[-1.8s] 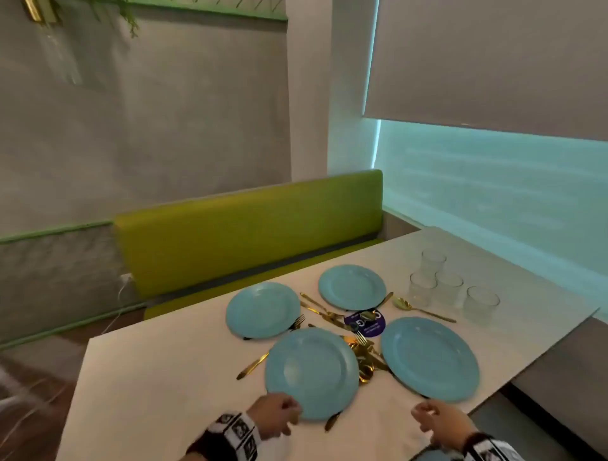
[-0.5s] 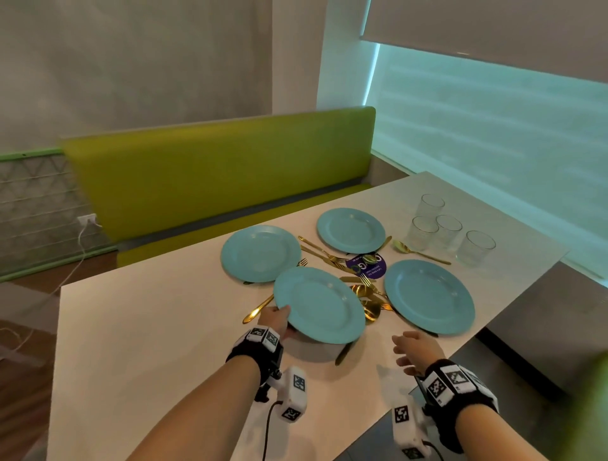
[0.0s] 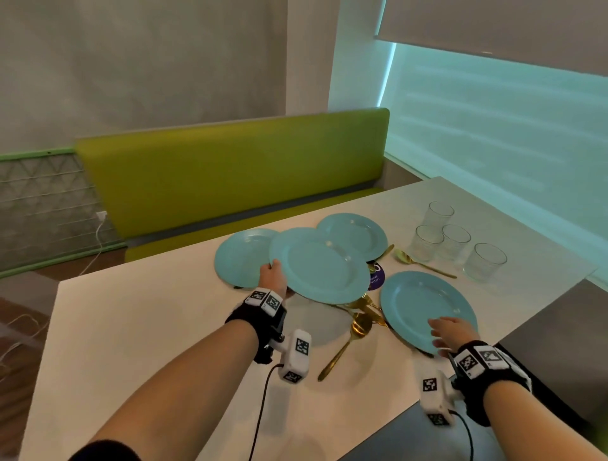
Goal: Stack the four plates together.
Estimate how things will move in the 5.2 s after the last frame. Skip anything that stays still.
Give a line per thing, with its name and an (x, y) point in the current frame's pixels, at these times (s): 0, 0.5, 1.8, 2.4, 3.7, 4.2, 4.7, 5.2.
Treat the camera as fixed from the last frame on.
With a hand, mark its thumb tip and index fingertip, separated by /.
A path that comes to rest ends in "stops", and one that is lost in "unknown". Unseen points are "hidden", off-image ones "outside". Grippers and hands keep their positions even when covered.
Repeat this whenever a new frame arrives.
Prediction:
light blue plate: (320, 265) (373, 258) (415, 262) (364, 246) (305, 239) (306, 234) (322, 238) (314, 225)
light blue plate: (427, 311) (425, 318) (434, 266) (362, 251) (306, 244) (306, 238) hidden hidden
light blue plate: (247, 258) (247, 258) (247, 258) (247, 258) (246, 242) (278, 239) (319, 245) (312, 233)
left hand: (278, 260)/(283, 259) (323, 246)/(327, 251) (359, 247)/(358, 251) (309, 239)/(307, 239) (220, 237)/(225, 240) (241, 235)/(242, 235) (272, 232)/(286, 241) (266, 224)/(282, 229)
right hand: (428, 322)/(437, 323) (464, 319)/(472, 332) (471, 264)/(458, 269) (405, 239)/(393, 244) (344, 223)/(334, 230) (352, 219)/(344, 228) (364, 223)/(352, 238) (382, 235)/(385, 241)

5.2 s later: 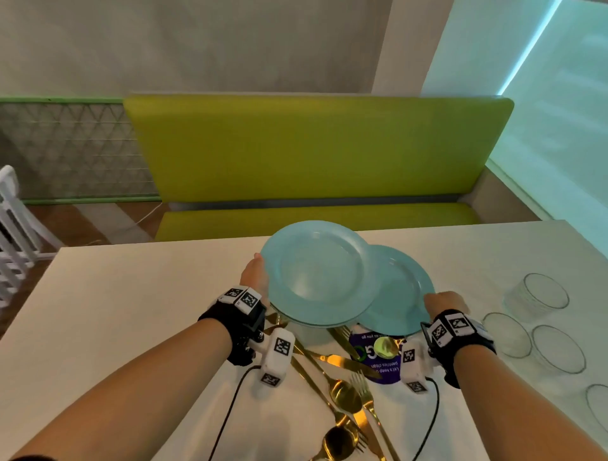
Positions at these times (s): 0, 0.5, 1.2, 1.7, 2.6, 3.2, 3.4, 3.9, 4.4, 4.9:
light blue plate: (321, 272) (334, 270) (356, 273) (301, 291) (169, 326) (157, 311) (154, 303) (151, 293) (148, 293) (146, 292)
light blue plate: (321, 276) (335, 272) hidden hidden hidden hidden hidden hidden hidden hidden
light blue plate: (392, 290) (395, 292) (396, 268) (284, 301) hidden hidden hidden hidden hidden hidden
left hand: (260, 252)/(278, 264) (277, 251)/(289, 259) (293, 252)/(305, 265) (211, 268)/(225, 273) (88, 311)/(93, 328) (84, 298)/(83, 311) (78, 295)/(78, 305) (72, 290)/(75, 296) (66, 291)/(73, 297) (65, 290)/(61, 295)
right hand: (427, 303)/(431, 311) (421, 300)/(427, 308) (427, 267)/(421, 276) (344, 301)/(347, 303) (183, 331)/(184, 335) (171, 319)/(174, 317) (167, 311)/(171, 308) (144, 303)/(166, 294) (142, 301)/(165, 291) (143, 297)/(187, 280)

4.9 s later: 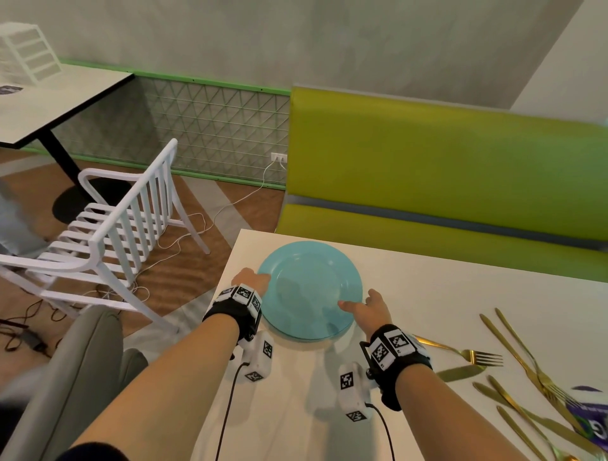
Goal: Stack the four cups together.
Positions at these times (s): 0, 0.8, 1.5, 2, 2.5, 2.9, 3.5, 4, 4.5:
left hand: (265, 276)/(253, 278) (538, 314)/(536, 310) outside outside outside outside outside outside outside
right hand: (340, 302)/(369, 291) outside outside outside outside outside outside outside outside

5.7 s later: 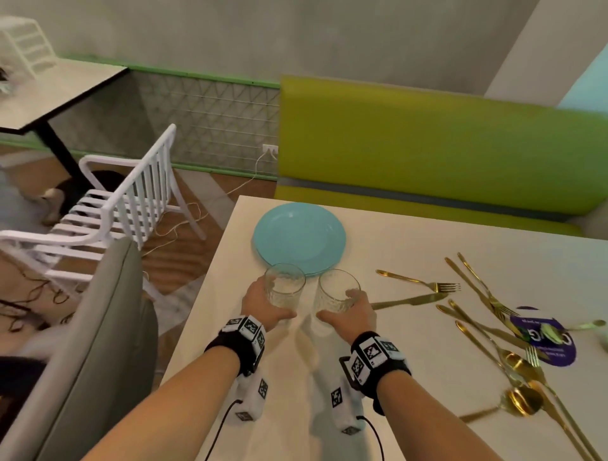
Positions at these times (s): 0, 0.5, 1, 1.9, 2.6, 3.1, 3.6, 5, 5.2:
clear drinking glass: (284, 287) (277, 281) (277, 277) (277, 273) stops
clear drinking glass: (337, 292) (319, 288) (316, 282) stops
clear drinking glass: outside outside outside outside outside outside outside (576, 247) (566, 249)
left hand: (296, 315)/(272, 281) (288, 307)/(269, 275) (287, 302)/(265, 269) (292, 299)/(241, 257) (467, 267)/(462, 249) outside outside (587, 273)/(548, 242) (578, 275)/(539, 243)
right hand: (320, 313)/(346, 294) (306, 310)/(330, 288) (302, 302)/(328, 279) (311, 309)/(338, 277) (522, 342)/(543, 342) outside outside outside outside

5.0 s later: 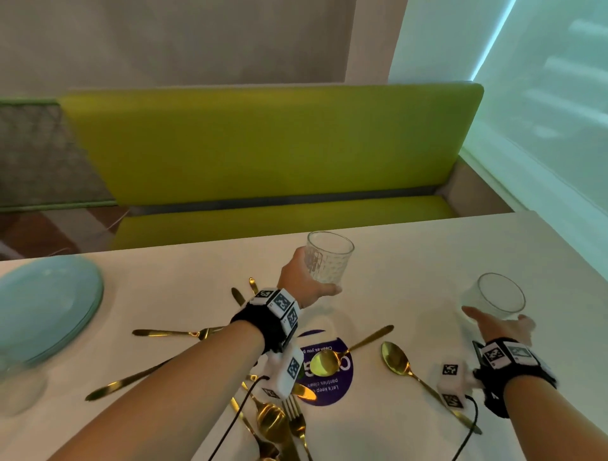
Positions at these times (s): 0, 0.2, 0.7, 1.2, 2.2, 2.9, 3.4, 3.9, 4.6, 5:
clear drinking glass: (327, 258) (322, 261) (331, 256) (277, 287) outside outside outside outside outside outside
clear drinking glass: (494, 300) (493, 300) (474, 293) (361, 297) outside outside outside outside stops
left hand: (341, 286)/(314, 252) (337, 289)/(309, 255) (344, 285)/(317, 251) (297, 326)/(268, 276) outside outside outside outside outside outside
right hand: (466, 307)/(520, 317) (463, 299)/(516, 312) (447, 292)/(486, 298) (335, 315)/(373, 292) outside/(13, 449) outside/(6, 437) outside/(6, 429) outside/(3, 425) outside/(3, 425) outside/(8, 418)

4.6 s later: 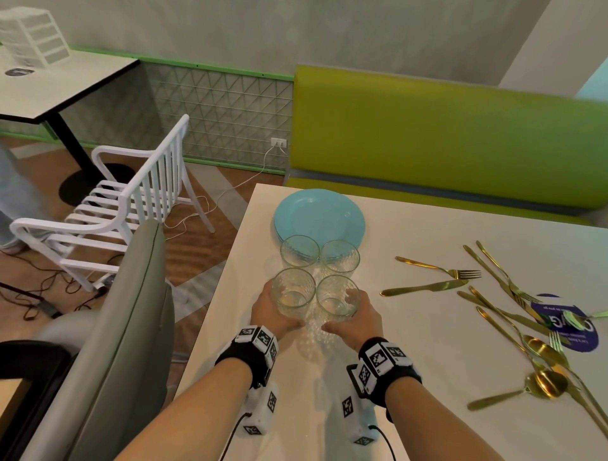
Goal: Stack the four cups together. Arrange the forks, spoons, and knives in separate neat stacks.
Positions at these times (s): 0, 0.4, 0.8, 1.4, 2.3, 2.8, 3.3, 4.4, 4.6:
clear drinking glass: (336, 299) (336, 298) (332, 286) stops
gold fork: (440, 268) (440, 268) (440, 268) (440, 268) (439, 270) (448, 243) (452, 232) (481, 249) (497, 256)
gold fork: (505, 274) (505, 274) (505, 274) (505, 274) (505, 274) (505, 274) (491, 258) (479, 267) (491, 263)
left hand: (305, 323)/(278, 282) (309, 325)/(268, 280) (323, 313)/(261, 254) (426, 241)/(418, 220) (430, 267)/(432, 265) (438, 249)/(432, 247) (444, 242)/(443, 239) (459, 267)/(465, 272) (469, 279)/(468, 280)
right hand: (323, 325)/(346, 292) (324, 325)/(347, 289) (348, 327)/(371, 286) (476, 320)/(485, 308) (562, 302)/(558, 299) (519, 274)/(515, 272) (504, 269)/(504, 276) (476, 260)/(464, 256) (482, 268)/(472, 263)

